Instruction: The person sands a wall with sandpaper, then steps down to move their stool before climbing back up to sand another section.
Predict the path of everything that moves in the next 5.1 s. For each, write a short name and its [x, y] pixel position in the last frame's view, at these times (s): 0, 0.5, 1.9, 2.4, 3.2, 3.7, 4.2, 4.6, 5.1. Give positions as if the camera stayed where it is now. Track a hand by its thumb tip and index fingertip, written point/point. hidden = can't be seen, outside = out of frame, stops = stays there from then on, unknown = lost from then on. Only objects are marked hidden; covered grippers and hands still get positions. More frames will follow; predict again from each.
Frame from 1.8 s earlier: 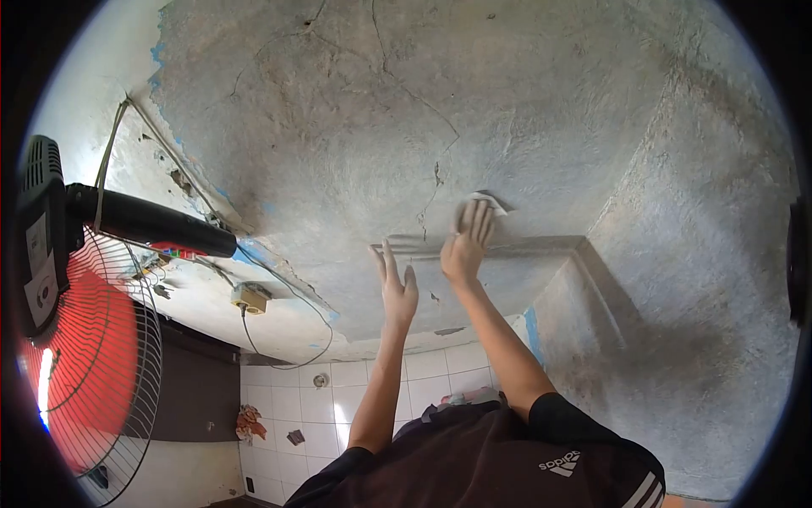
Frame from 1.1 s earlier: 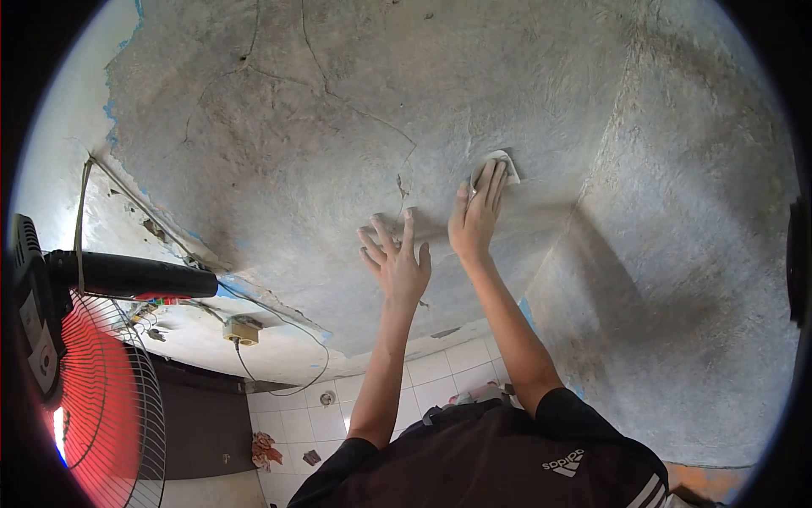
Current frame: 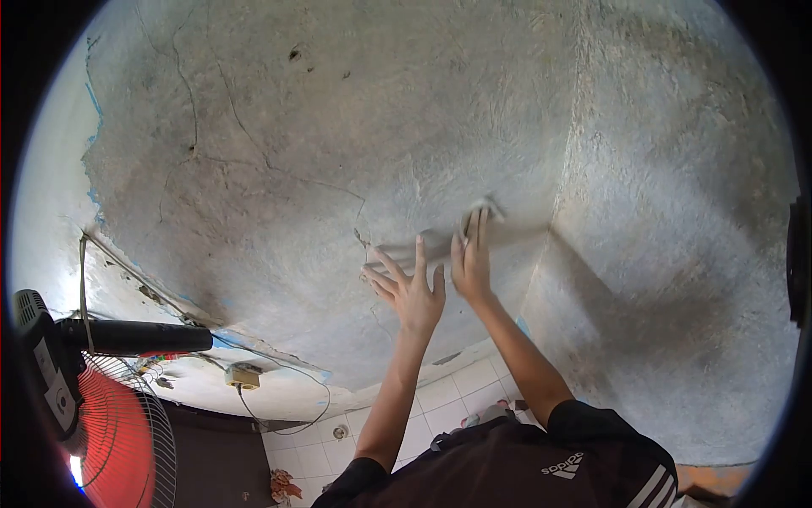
folded gray sandpaper: [481, 213] [504, 190] [515, 80] [477, 60] [374, 118] [260, 152] [238, 225] [201, 191] [233, 232]
left hand: [438, 270]/[421, 240] [458, 255]/[414, 230] [469, 201]/[402, 183] [451, 227]/[405, 192] [325, 276]/[281, 273] [316, 298]/[283, 287] [313, 296]/[276, 292] [317, 284]/[286, 290] unknown
right hand: [453, 240]/[473, 211] [475, 218]/[499, 189] [487, 119]/[503, 82] [452, 106]/[461, 63] [367, 167]/[353, 117] [279, 192]/[241, 164] [265, 239]/[222, 230] [233, 216]/[186, 207] [262, 245]/[221, 239]

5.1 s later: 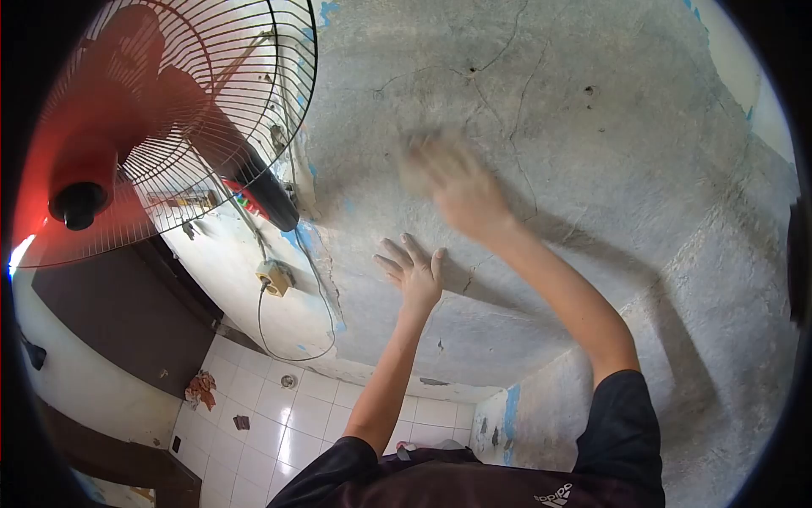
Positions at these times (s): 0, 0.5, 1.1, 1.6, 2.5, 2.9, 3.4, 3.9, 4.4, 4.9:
folded gray sandpaper: [430, 156] [431, 206] [538, 235] [570, 251] [568, 257] [562, 273] [583, 283] [598, 276] [601, 267] [612, 263]
right hand: [443, 185]/[418, 153] [435, 228]/[418, 196] [507, 252]/[515, 220] [544, 255]/[564, 237] [533, 268]/[559, 248] [537, 285]/[552, 263] [559, 289]/[575, 269] [575, 284]/[586, 265] [580, 278]/[596, 257] [591, 270]/[600, 249]

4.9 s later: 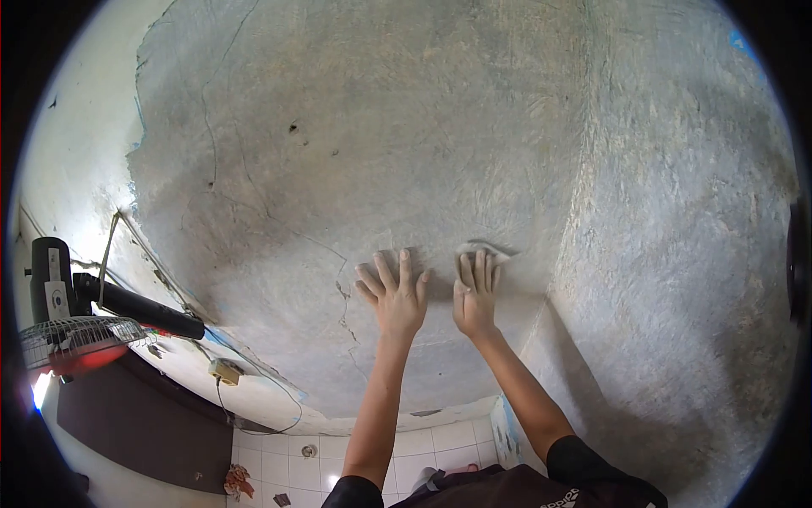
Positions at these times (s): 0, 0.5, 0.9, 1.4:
folded gray sandpaper: [482, 259] [459, 264] [414, 269] hidden
left hand: [426, 277]/[399, 254] [417, 285]/[396, 257] [358, 270]/[333, 240] [359, 283]/[338, 252]
right hand: [457, 279]/[460, 251] [442, 291]/[441, 262] [399, 291]/[394, 263] unknown

